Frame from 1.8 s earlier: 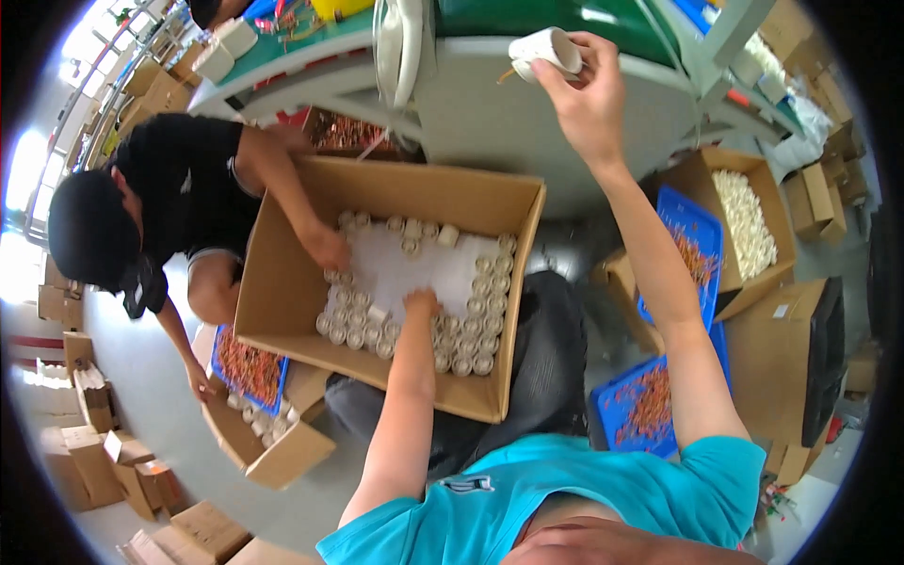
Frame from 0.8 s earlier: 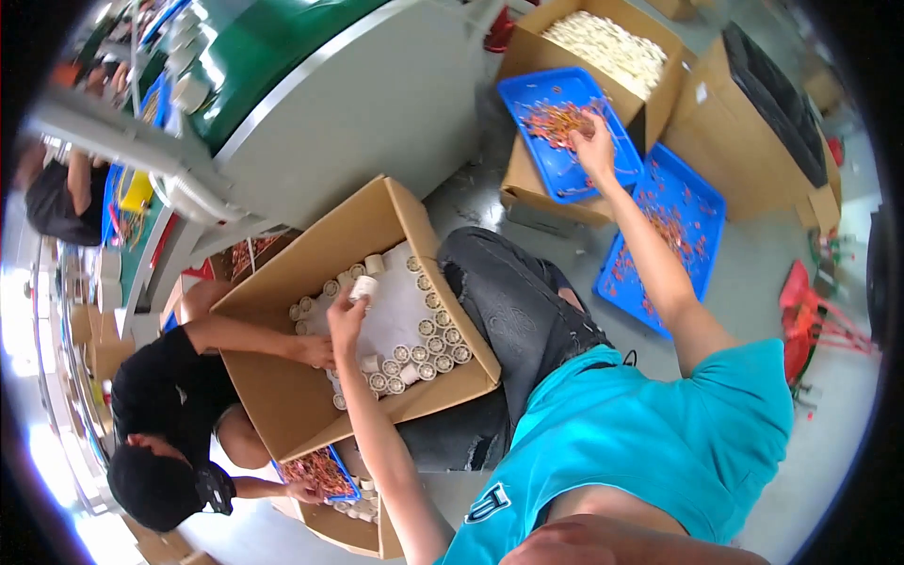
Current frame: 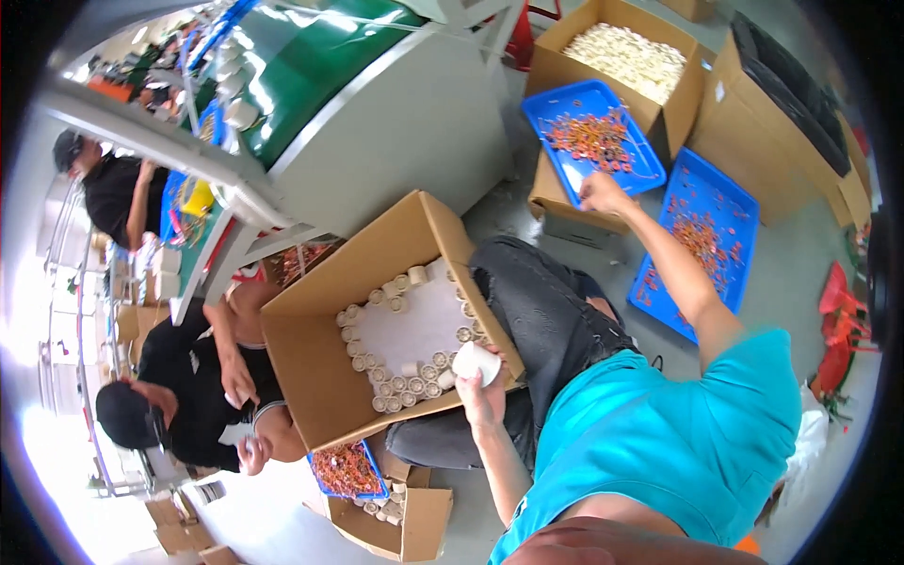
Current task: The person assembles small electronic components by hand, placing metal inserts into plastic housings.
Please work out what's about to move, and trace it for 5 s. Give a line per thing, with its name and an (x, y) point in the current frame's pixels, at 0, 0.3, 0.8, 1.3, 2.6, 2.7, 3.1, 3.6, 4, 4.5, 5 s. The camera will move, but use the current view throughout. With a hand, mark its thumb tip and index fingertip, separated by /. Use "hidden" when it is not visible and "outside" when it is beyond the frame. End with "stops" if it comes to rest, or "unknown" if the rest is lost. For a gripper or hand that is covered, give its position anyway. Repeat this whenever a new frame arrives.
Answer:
white plastic housing: (476, 364) (479, 380) (448, 413) (473, 412) (449, 396) (450, 393) (459, 390) (462, 387) (463, 386) (451, 354) (297, 201)
insert with orange wire: hidden (572, 184) (450, 354) (482, 336) (462, 374) (460, 382) (461, 388) (465, 384) (466, 382) (389, 303) (313, 217)
left hand: (475, 372)/(474, 346) (500, 376)/(481, 350) (489, 400)/(450, 389) (509, 405)/(474, 389) (474, 375)/(433, 378) (470, 376)/(433, 375) (474, 376)/(447, 367) (479, 373)/(450, 363) (474, 374)/(450, 364) (473, 350)/(444, 330) (414, 318)/(394, 311)
right hand: (582, 207)/(580, 196) (574, 191)/(565, 181) (473, 365)/(453, 357) (489, 345)/(473, 337) (477, 378)/(466, 364) (476, 387)/(464, 374) (472, 395)/(465, 387) (473, 382)/(465, 381) (473, 382)/(464, 384) (464, 355)/(454, 348) (323, 191)/(319, 167)

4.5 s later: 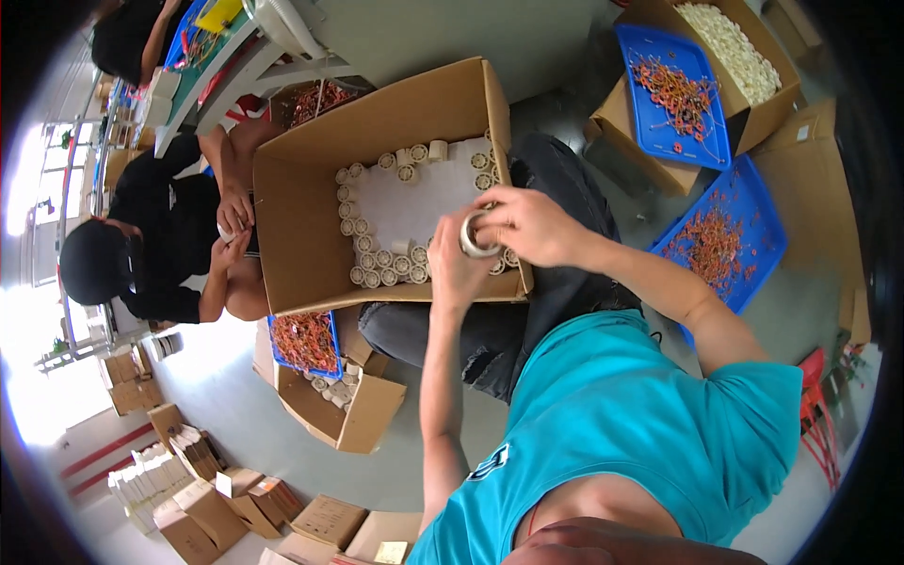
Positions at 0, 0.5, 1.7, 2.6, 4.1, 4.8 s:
white plastic housing: (480, 234) outside outside stops
white plastic housing: hidden hidden (365, 169) (484, 253) (532, 258) (539, 256)
insert with orange wire: (428, 151) (369, 31) hidden hidden hidden hidden
insert with orange wire: hidden hidden hidden hidden (559, 196) (538, 221)
left hand: (494, 240)/(473, 206) (427, 187)/(407, 173) (344, 177)/(362, 158) (488, 260)/(481, 226) (539, 277)/(549, 240) (560, 272)/(548, 234)
right hand: (486, 241)/(478, 230) (395, 4)/outside (694, 135)/(700, 125) (680, 130)/(689, 118) (587, 175)/(575, 168) (559, 215)/(545, 218)

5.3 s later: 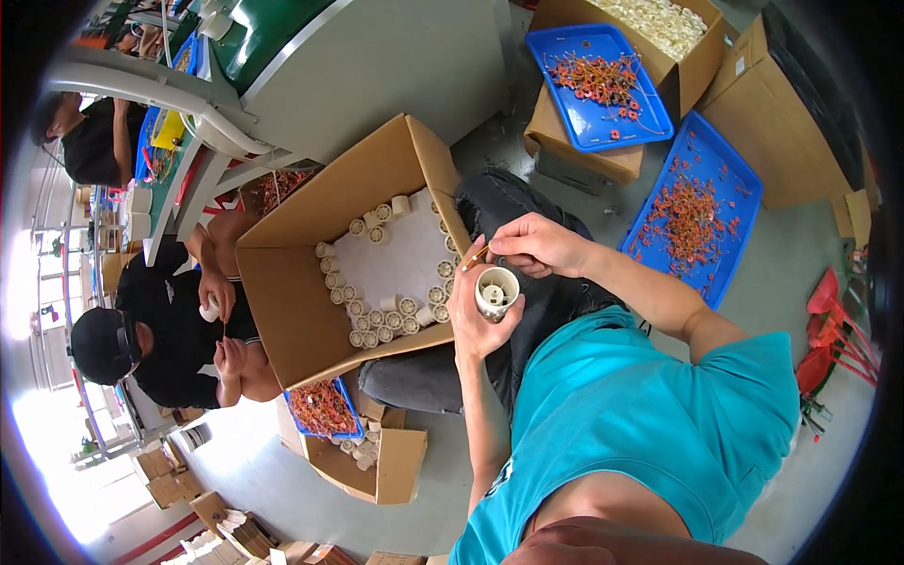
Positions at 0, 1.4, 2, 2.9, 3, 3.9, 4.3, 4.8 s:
white plastic housing: (496, 291) (425, 312) (448, 324) (439, 302) (439, 302) (473, 307) stops
insert with orange wire: (477, 256) (443, 285) (471, 244) (471, 290) (472, 289) (473, 307) stops
left hand: (520, 296)/(497, 267) (412, 334)/(419, 287) (478, 327)/(438, 298) (460, 298)/(415, 288) (461, 297)/(416, 287) (502, 302)/(467, 284) (503, 304)/(466, 287) (500, 296)/(464, 284)
right hand: (493, 243)/(494, 264) (472, 297)/(462, 288) (493, 243)/(483, 229) (494, 298)/(481, 283) (493, 297)/(481, 282) (483, 310)/(475, 305) (486, 309)/(478, 309) (487, 302)/(476, 302)

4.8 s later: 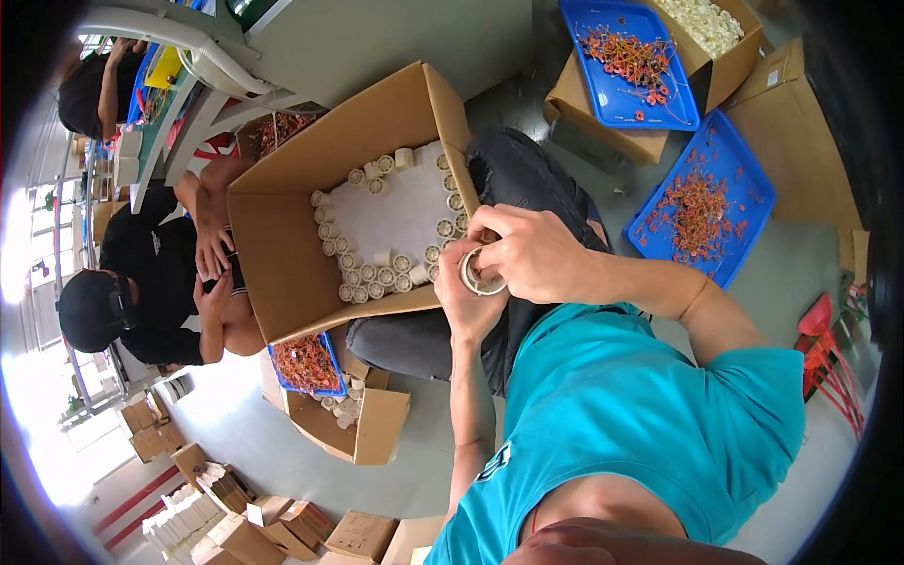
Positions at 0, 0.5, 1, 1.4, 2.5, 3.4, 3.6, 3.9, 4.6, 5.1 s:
white plastic housing: (483, 271) (491, 269) (427, 195) outside hidden outside outside outside hidden hidden
white plastic housing: hidden hidden hidden hidden hidden hidden hidden hidden (452, 243) (407, 316)
insert with orange wire: hidden hidden hidden hidden hidden hidden hidden hidden (516, 118) (457, 227)
left hand: (509, 262)/(473, 244) (508, 260)/(479, 242) (444, 260)/(377, 227) (319, 259)/(322, 235) (391, 276)/(378, 266) (390, 253)/(379, 247) (396, 243)/(387, 236) (368, 243)/(361, 236) (417, 258)/(443, 220) (448, 310)/(408, 276)
right hand: (496, 267)/(484, 266) (497, 266)/(486, 263) (441, 204)/(424, 174) outside (613, 87)/(624, 73) (634, 96)/(636, 89) (606, 99)/(615, 93) (627, 89)/(630, 83) (545, 117)/(534, 103) (469, 229)/(451, 218)

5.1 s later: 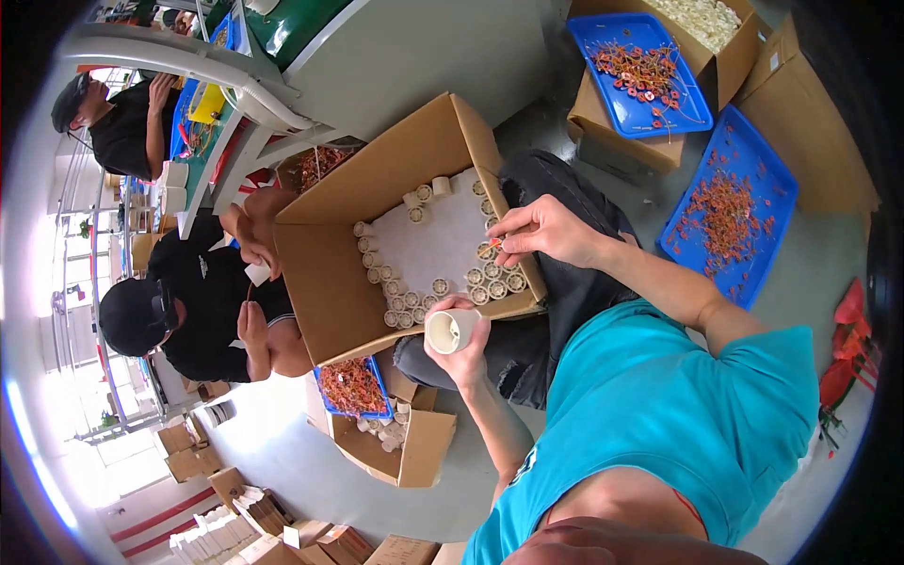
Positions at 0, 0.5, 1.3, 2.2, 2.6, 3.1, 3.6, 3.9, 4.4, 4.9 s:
white plastic housing: (451, 331) (484, 312) (473, 300) (491, 292) (492, 292) (492, 279) (498, 285) (497, 282) (484, 175) (285, 36)
insert with orange wire: (494, 244) (500, 245) (484, 281) (489, 291) (491, 292) hidden hidden hidden hidden hidden
left hand: (490, 323)/(451, 293) (522, 311)/(497, 290) (496, 282)/(465, 276) (503, 287)/(484, 270) (506, 286)/(490, 269) (501, 275)/(487, 261) (506, 281)/(494, 265) (510, 278)/(494, 261) (478, 230)/(440, 189) (496, 283)/(485, 272)
right hand: (505, 245)/(489, 237) (514, 248)/(502, 240) (503, 271)/(491, 260) (498, 301)/(491, 292) (502, 295)/(491, 292) (499, 287)/(490, 284) (505, 293)/(497, 291) (502, 289)/(493, 288) (503, 198)/(498, 175) (350, 26)/outside

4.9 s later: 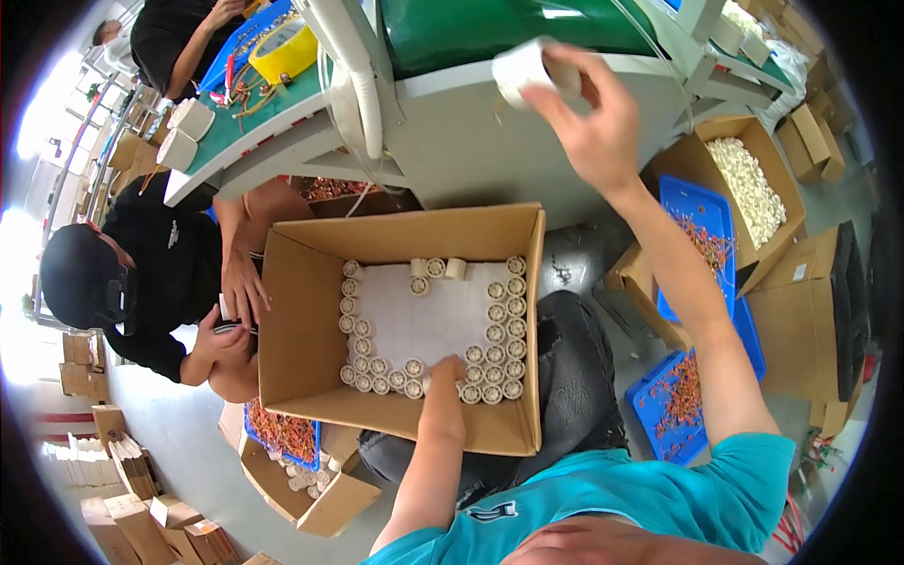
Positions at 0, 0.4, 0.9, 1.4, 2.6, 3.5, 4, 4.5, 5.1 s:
white plastic housing: (534, 75) outside (660, 11) stops
white plastic housing: hidden hidden (439, 298) (467, 377) (511, 418) (557, 416) stops
left hand: (464, 374)/(455, 357) (461, 374)/(453, 360) (442, 316)/(432, 307) (493, 387)/(471, 365) (543, 429)/(520, 397) (581, 435)/(574, 407) (582, 436)/(575, 408) (579, 435)/(571, 408) (580, 434)/(570, 403)
right hand: (538, 91)/(555, 57) (416, 8)/outside (706, 280)/(707, 272) (683, 292)/(688, 288) (716, 258)/(716, 245) (712, 271)/(711, 262) (715, 276)/(716, 266) (683, 274)/(683, 272) (722, 283)/(724, 274)

